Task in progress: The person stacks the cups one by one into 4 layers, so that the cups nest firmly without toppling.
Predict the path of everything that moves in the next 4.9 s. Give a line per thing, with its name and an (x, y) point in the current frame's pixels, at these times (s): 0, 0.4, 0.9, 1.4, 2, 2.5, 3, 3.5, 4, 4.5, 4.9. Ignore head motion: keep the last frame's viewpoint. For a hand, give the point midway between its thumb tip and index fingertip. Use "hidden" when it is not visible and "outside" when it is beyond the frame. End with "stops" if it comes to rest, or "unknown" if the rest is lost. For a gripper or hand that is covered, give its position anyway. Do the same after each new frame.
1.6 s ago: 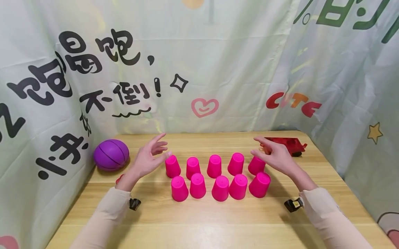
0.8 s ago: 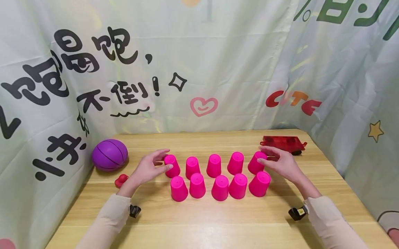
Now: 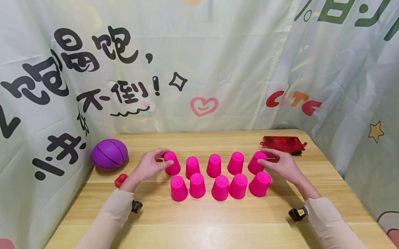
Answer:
pink plastic cup: (172, 163) (176, 152) (188, 137) (194, 133) stops
pink plastic cup: (257, 163) (257, 163) (257, 163) (257, 163) (257, 163) (257, 163) (258, 162) (257, 159) (252, 141) (235, 131) (223, 130)
left hand: (174, 157) (179, 146) (192, 132) (197, 127) (199, 130) (198, 127) (195, 126) (188, 132) (181, 143) (178, 162) (177, 174)
right hand: (264, 155) (264, 156) (265, 156) (265, 156) (264, 156) (265, 156) (265, 157) (264, 152) (257, 135) (239, 126) (226, 124)

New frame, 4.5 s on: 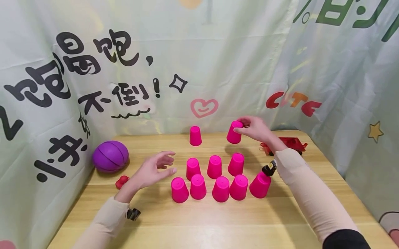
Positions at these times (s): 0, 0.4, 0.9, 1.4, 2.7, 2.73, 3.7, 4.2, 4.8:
pink plastic cup: (235, 132) (223, 131) (214, 132) (210, 136) stops
pink plastic cup: (180, 190) (180, 190) (180, 190) (180, 190) (179, 190) (179, 190) (175, 158) (176, 147) (178, 139)
left hand: (179, 163) (178, 175) (181, 184) (183, 187) (184, 187) (183, 187) (179, 154) (179, 142) (183, 134)
right hand: (239, 126) (226, 125) (217, 127) (212, 131) (210, 129) (211, 129) (238, 132) (254, 153) (263, 173)

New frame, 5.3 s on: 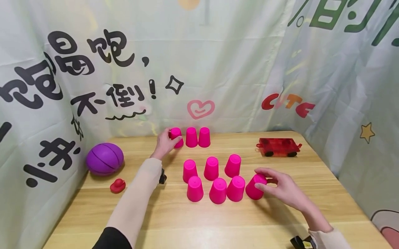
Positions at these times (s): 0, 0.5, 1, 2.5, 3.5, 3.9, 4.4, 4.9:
pink plastic cup: (256, 187) (256, 187) (257, 185) (246, 146) (224, 138) (221, 138) (218, 138) (217, 137)
left hand: (180, 134) (182, 134) (182, 134) (178, 151) (190, 167) stops
right hand: (259, 179) (260, 181) (261, 181) (250, 141) (226, 134) (223, 134) (220, 134) (219, 133)

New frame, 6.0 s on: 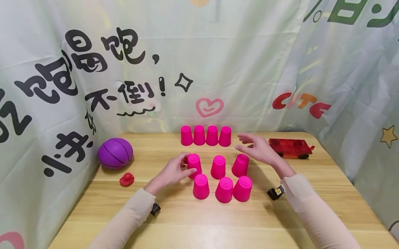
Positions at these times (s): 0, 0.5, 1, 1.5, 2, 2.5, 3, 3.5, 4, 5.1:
pink plastic cup: (195, 165) (189, 145) (189, 130) (190, 124) (191, 121) stops
pink plastic cup: (240, 165) (240, 165) (240, 165) (240, 165) (240, 165) (240, 165) (240, 165) (241, 167) (239, 160) (226, 124)
left hand: (198, 164) (193, 143) (193, 127) (193, 121) (193, 119) (193, 118) (193, 118) (185, 119) (186, 136) (203, 177)
right hand: (240, 142) (243, 161) (244, 164) (244, 164) (244, 164) (245, 164) (244, 164) (245, 165) (243, 157) (230, 120)

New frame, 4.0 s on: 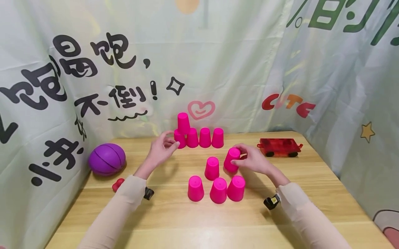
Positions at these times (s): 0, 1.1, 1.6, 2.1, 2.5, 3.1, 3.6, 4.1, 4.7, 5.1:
pink plastic cup: (232, 160) (218, 125) (216, 125) (214, 123) stops
pink plastic cup: (196, 188) (196, 188) (196, 188) (196, 188) (196, 188) (196, 189) (195, 185) (193, 162) (192, 141) (194, 129)
left hand: (179, 138) (197, 178) (199, 183) (201, 186) (201, 188) (201, 188) (200, 183) (198, 159) (196, 139) (198, 126)
right hand: (235, 157) (221, 121) (218, 120) (216, 119) (215, 119) (216, 117) (227, 127) (232, 154) (236, 176) (236, 183)

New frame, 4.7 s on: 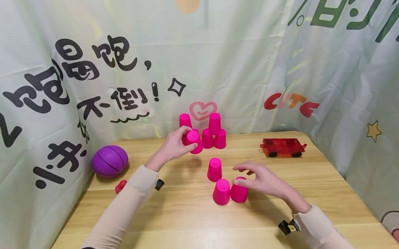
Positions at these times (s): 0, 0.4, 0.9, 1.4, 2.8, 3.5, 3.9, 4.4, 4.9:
pink plastic cup: (194, 142) (196, 130) (198, 120) (199, 122) stops
pink plastic cup: (239, 190) (239, 190) (239, 190) (239, 190) (239, 190) (239, 189) (239, 184) (236, 153) (229, 131)
left hand: (197, 139) (200, 127) (201, 115) (202, 118) (204, 118) (204, 118) (209, 154) (214, 180) (223, 190)
right hand: (238, 177) (239, 184) (240, 184) (240, 184) (240, 184) (241, 182) (241, 182) (237, 152) (230, 128)

